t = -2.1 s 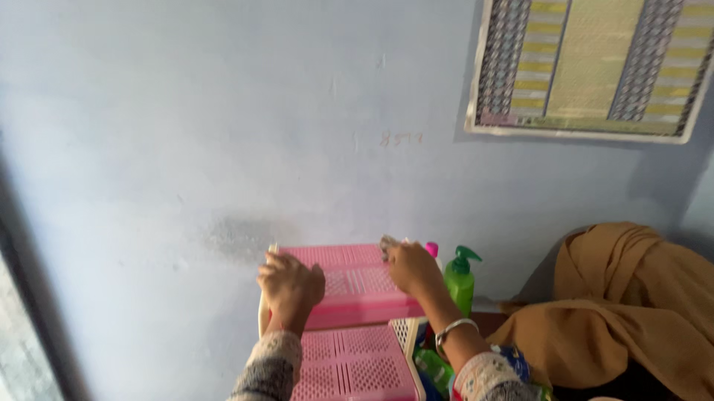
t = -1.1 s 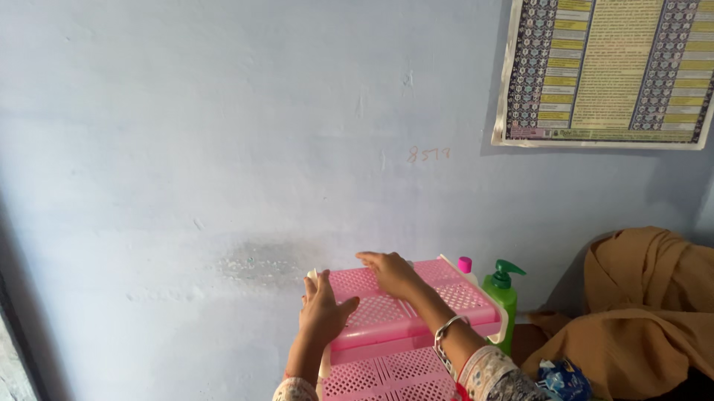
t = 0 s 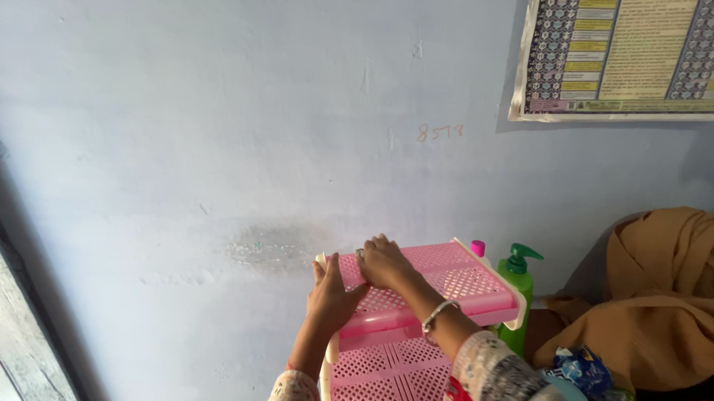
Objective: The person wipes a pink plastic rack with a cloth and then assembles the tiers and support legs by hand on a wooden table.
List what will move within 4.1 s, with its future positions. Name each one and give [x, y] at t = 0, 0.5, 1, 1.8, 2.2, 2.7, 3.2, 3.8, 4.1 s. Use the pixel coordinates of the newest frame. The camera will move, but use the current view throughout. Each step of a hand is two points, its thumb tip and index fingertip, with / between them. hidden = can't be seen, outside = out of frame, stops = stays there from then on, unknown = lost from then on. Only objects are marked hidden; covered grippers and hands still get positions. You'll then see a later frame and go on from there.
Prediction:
small grey cloth: [361, 255] [380, 279] [495, 291] [451, 316] [505, 210] [394, 251] [336, 256] [416, 292] [479, 276]
left hand: [368, 287]/[329, 253] [366, 285]/[337, 261] [367, 278]/[357, 268] [445, 369]/[386, 299] [311, 263]/[290, 263] [334, 289]/[313, 273] [330, 293]/[313, 274] stops
right hand: [359, 254]/[370, 247] [384, 286]/[377, 272] [503, 289]/[487, 283] [470, 282]/[440, 300] [541, 201]/[500, 207] [385, 254]/[387, 239] [337, 255]/[335, 252] [429, 304]/[418, 296] [487, 287]/[481, 280]

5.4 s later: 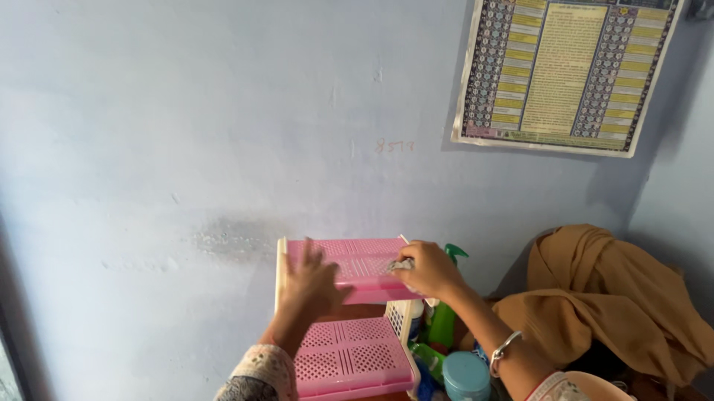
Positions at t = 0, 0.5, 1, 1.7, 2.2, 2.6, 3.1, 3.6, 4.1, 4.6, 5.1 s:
small grey cloth: [400, 267] [359, 254] [315, 249] [450, 273] [384, 251] [295, 242] [318, 265] [438, 273] [405, 246] [399, 236] [460, 301]
left hand: [352, 291]/[334, 278] [297, 232]/[288, 235] [297, 263]/[284, 246] [295, 263]/[282, 245] [296, 266]/[284, 248] [297, 266]/[288, 248] [290, 263]/[280, 248] [377, 261]/[353, 233] [368, 296]/[386, 263] [376, 290]/[384, 261] [373, 288]/[387, 258]
right hand: [393, 272]/[400, 267] [353, 235]/[352, 244] [316, 255]/[317, 253] [426, 275]/[418, 274] [384, 241]/[386, 242] [303, 241]/[303, 239] [316, 272]/[314, 265] [422, 263]/[422, 260] [406, 248]/[409, 246] [400, 238]/[400, 237] [441, 287]/[442, 279]

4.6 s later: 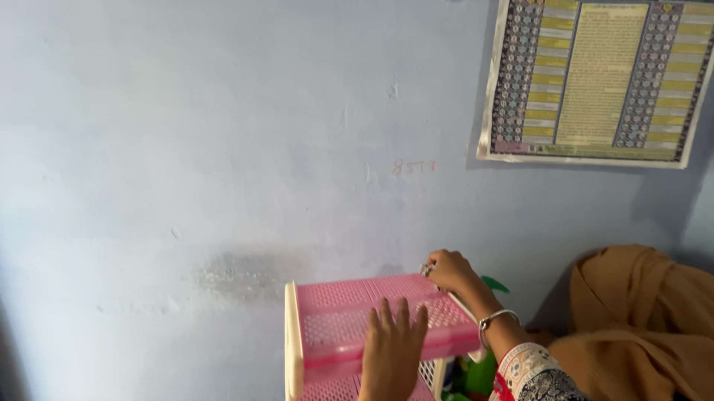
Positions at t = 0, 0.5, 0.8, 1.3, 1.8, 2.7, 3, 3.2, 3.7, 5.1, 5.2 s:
small grey cloth: [427, 270] [514, 353] [526, 338] [482, 364] [392, 321] [371, 297] [375, 312] [411, 288] [339, 286] [326, 322] [326, 306]
left hand: [410, 342]/[417, 306] [407, 341]/[422, 304] [407, 338]/[421, 303] [421, 361]/[423, 310] [318, 314]/[304, 297] [310, 316]/[290, 298] [308, 316]/[288, 297] [308, 315]/[289, 296] [307, 310]/[289, 292] [306, 316]/[291, 297] [309, 319]/[293, 301]
right hand: [429, 273]/[429, 270] [489, 337]/[488, 325] [504, 313]/[498, 302] [478, 374]/[477, 359] [394, 330]/[387, 320] [380, 304]/[377, 300] [379, 323]/[372, 315] [416, 296]/[410, 288] [341, 289]/[342, 285] [326, 335]/[331, 326] [316, 315]/[327, 307]

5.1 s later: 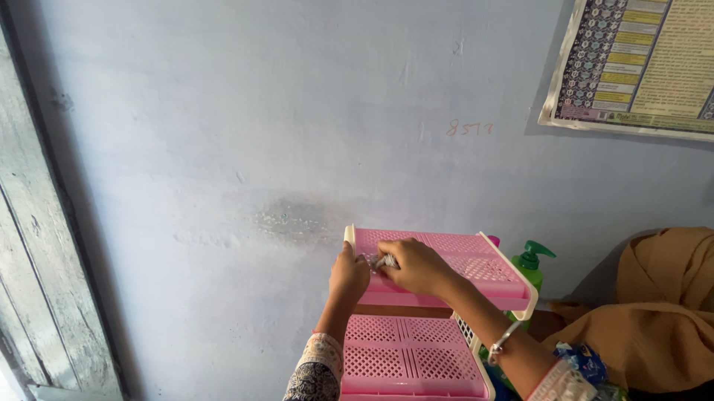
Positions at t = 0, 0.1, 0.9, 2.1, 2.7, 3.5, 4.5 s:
small grey cloth: [380, 262] [380, 250] [393, 268] [365, 262] [455, 242] [443, 254] [435, 245]
right hand: [380, 273]/[384, 266] [371, 256]/[380, 250] [389, 278]/[394, 278] [357, 255]/[348, 245] [460, 240]/[457, 239] [439, 253]/[435, 255] [432, 245]/[427, 242]

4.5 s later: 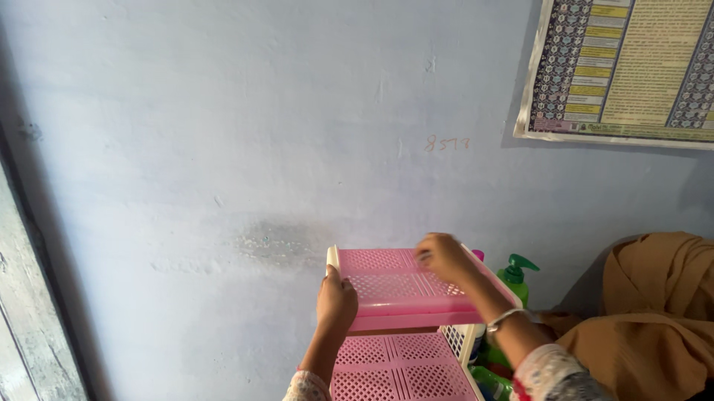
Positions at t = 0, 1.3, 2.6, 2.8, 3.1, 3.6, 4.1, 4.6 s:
small grey cloth: [424, 260] [462, 256] [391, 291] [390, 274] [322, 274] [336, 261] [333, 254] [341, 297]
left hand: [343, 280]/[328, 263] [344, 276]/[325, 261] [343, 268]/[330, 266] [343, 256]/[326, 253] [323, 269]/[314, 265] [345, 263]/[330, 262] [340, 254]/[336, 254] [348, 299]/[339, 302]
right hand: [421, 260]/[416, 257] [471, 258]/[464, 259] [385, 286]/[384, 275] [388, 262]/[395, 261] [368, 239]/[362, 249] [355, 272]/[358, 249] stops

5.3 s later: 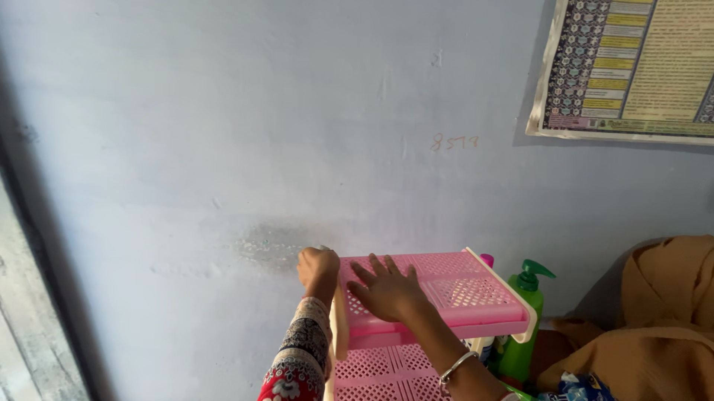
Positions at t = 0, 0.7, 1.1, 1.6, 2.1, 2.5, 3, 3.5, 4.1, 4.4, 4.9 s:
small grey cloth: [324, 250] [329, 299] [331, 337] [298, 332] [318, 318] [327, 289] [331, 336] [326, 296] [325, 353] [326, 301] [326, 365]
left hand: [325, 247]/[321, 258] [337, 301]/[321, 309] [343, 342]/[329, 339] [306, 323]/[301, 331] [324, 322]/[320, 310] [334, 295]/[326, 283] [336, 340]/[334, 319] [332, 299]/[328, 292] [323, 359]/[321, 350] [329, 309]/[322, 303] [322, 372]/[324, 369]
right hand: [347, 285]/[354, 261] [351, 286]/[353, 263] [351, 283]/[353, 259] [355, 285]/[356, 261] [350, 284]/[352, 260] [353, 289]/[356, 265] [354, 288]/[355, 264] [354, 287]/[357, 264] [334, 274]/[356, 263] [327, 296]/[337, 258] [331, 299]/[339, 260]

